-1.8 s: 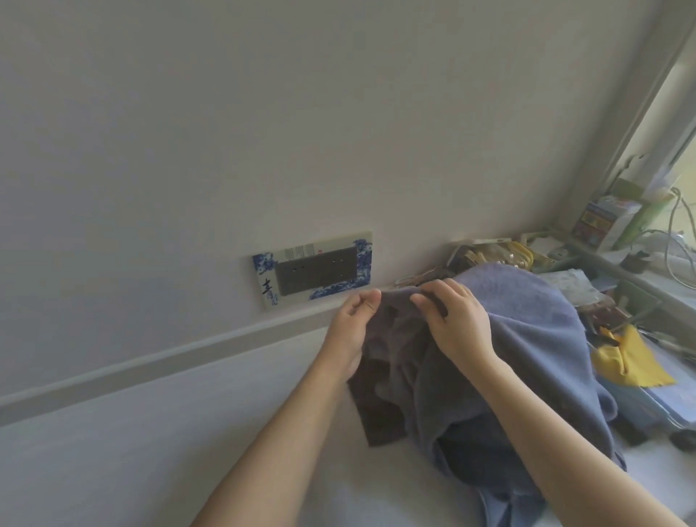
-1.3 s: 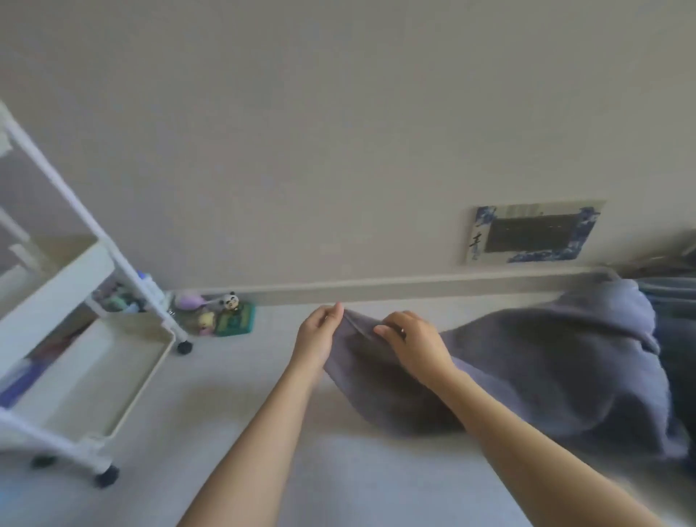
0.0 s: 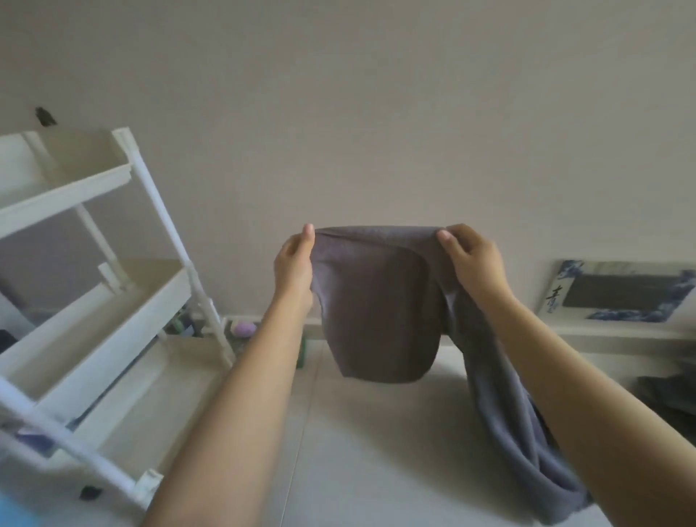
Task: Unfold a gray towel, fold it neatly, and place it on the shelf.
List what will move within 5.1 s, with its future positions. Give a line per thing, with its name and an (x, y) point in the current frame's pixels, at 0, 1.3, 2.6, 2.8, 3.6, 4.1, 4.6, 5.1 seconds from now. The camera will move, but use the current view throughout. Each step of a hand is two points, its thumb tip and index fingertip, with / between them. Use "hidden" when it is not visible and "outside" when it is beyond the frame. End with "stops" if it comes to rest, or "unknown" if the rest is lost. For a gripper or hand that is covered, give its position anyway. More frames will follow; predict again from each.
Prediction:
gray towel: (473, 337) (433, 439) (407, 477) (417, 479) (432, 458) (484, 460) (546, 439) (630, 459)
left hand: (310, 223)/(318, 245) (334, 478)/(310, 447) (391, 483)/(374, 450) (413, 475)/(396, 437) (542, 427)/(535, 413) (484, 357)/(481, 372) (494, 326)/(492, 340) (531, 320)/(523, 332)
right hand: (441, 233)/(435, 237) (396, 481)/(397, 478) (445, 509)/(457, 506) (496, 480)/(506, 461) (574, 444)/(569, 430) (581, 397)/(625, 412) outside outside

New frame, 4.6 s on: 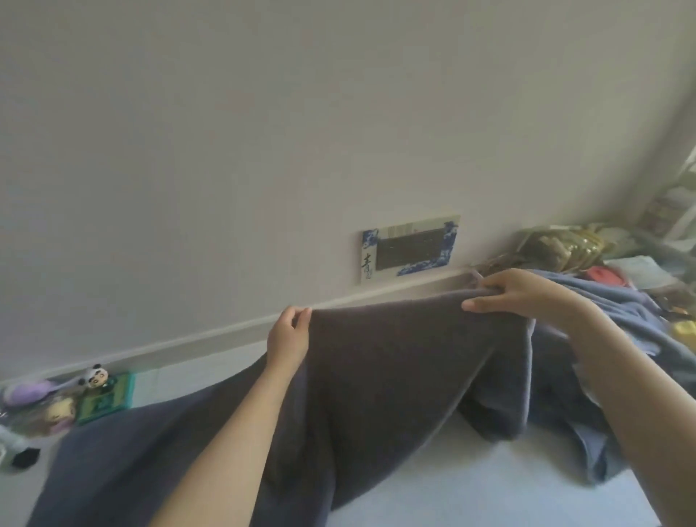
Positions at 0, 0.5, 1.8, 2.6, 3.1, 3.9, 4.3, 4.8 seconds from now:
gray towel: (332, 402) (401, 394) (376, 424) (424, 438) (431, 440) (601, 329) (598, 345) (390, 447)
left hand: (306, 308)/(307, 321) (342, 292)/(340, 305) (454, 384)/(456, 387) (470, 322)/(471, 317) (508, 353)/(503, 329) (607, 190)/(603, 197) (564, 205)/(566, 209) (335, 261)/(335, 270)
right hand: (457, 304)/(480, 305) (488, 277)/(504, 283) (492, 381)/(483, 363) (506, 417)/(514, 390) (549, 379)/(554, 388) outside outside (400, 367)/(415, 386)

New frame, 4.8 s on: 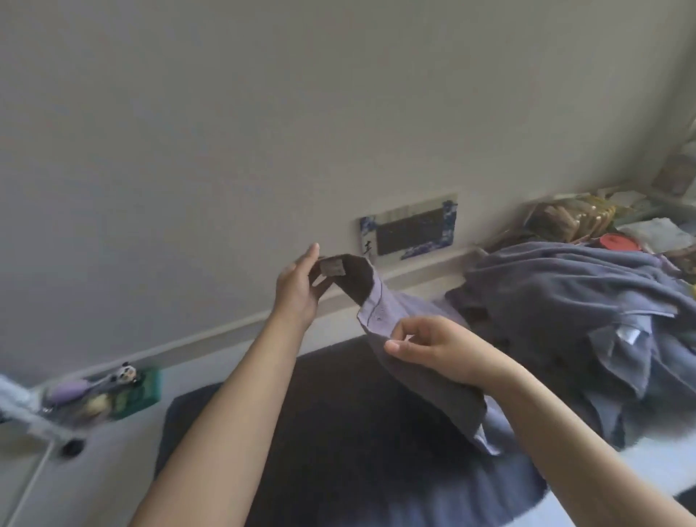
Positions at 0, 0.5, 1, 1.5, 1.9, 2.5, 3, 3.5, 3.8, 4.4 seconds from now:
gray towel: (381, 418) (322, 464) (286, 453) (259, 463) (253, 469) (245, 465) (229, 479) (221, 489) (211, 500) (213, 498)
left hand: (321, 249)/(321, 257) (175, 463)/(179, 456) outside outside outside outside outside outside outside (115, 459)/(111, 458)
right hand: (382, 341)/(397, 358) (209, 518)/(202, 517) (182, 523)/(177, 517) outside outside outside/(126, 517) (144, 438)/(146, 423) (145, 426)/(147, 429) (127, 419)/(139, 410) (142, 413)/(147, 406)

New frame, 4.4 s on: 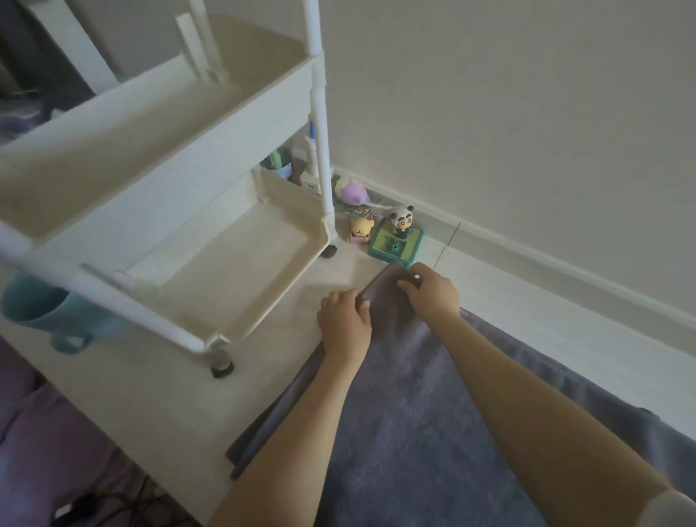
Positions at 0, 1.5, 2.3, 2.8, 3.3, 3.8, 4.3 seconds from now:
gray towel: (430, 435) (484, 486) (497, 495) (488, 484) (479, 484) (458, 481) (439, 467)
left hand: (362, 299)/(356, 291) (425, 314)/(403, 283) (473, 350)/(451, 309) (537, 431)/(521, 380) (568, 493)/(560, 436) (552, 471)/(529, 411) (550, 487)/(522, 414)
right hand: (404, 277)/(407, 270) (675, 421)/(688, 462) (684, 462)/(688, 437) (617, 481)/(631, 446) outside outside outside

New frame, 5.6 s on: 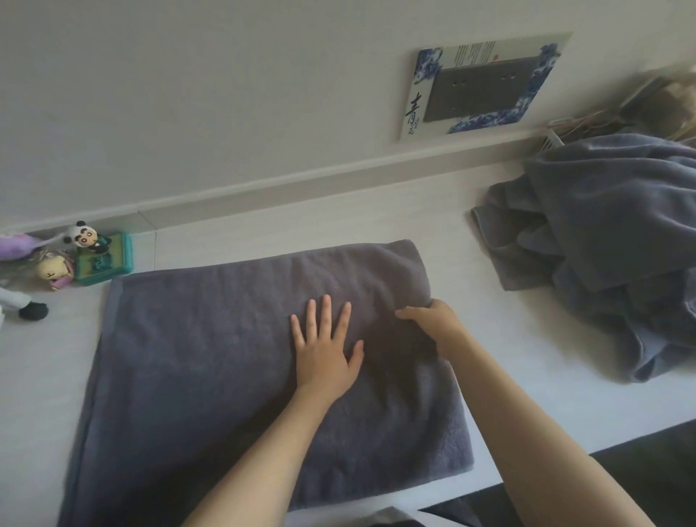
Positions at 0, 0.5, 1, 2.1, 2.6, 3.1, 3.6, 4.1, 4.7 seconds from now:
gray towel: (272, 375) (271, 370) (269, 363) (295, 349) (297, 355) (303, 354) (295, 355) (298, 351) (296, 365)
left hand: (359, 342)/(343, 305) (360, 341)/(345, 306) (365, 334)/(350, 301) (329, 397)/(315, 354) (221, 435)/(205, 397) (136, 445)/(127, 451) (110, 451)/(112, 448) (131, 428)/(95, 428) (210, 363)/(184, 322)
right hand: (396, 312)/(405, 313) (419, 311)/(423, 297) (383, 331)/(387, 305) (407, 366)/(409, 332) (313, 409)/(319, 363) (250, 439)/(251, 409) (237, 452)/(244, 411) (227, 441)/(231, 397) (265, 381)/(254, 368)

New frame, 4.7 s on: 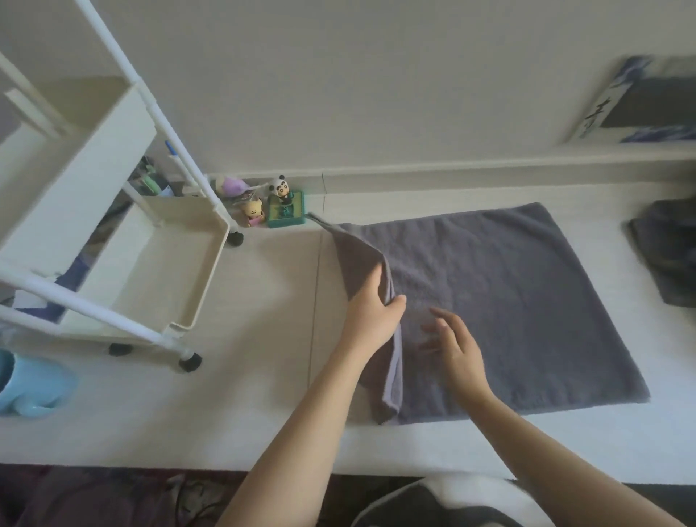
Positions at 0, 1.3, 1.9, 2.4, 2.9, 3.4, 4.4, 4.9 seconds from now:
gray towel: (478, 310) (518, 328) (527, 323) (527, 323) (533, 322) (535, 323) (518, 315) (514, 311)
left hand: (403, 292)/(378, 258) (463, 315)/(444, 309) (484, 317)/(473, 304) (464, 342)/(452, 313) (480, 414)/(474, 392) (478, 389)/(472, 389) (481, 261)/(462, 263) (480, 298)/(472, 270)
right hand: (440, 320)/(427, 309) (610, 337)/(619, 341) (588, 340)/(587, 326) (593, 362)/(604, 336) (555, 425)/(554, 411) (549, 401)/(552, 401) (554, 267)/(565, 268) (542, 296)/(545, 276)

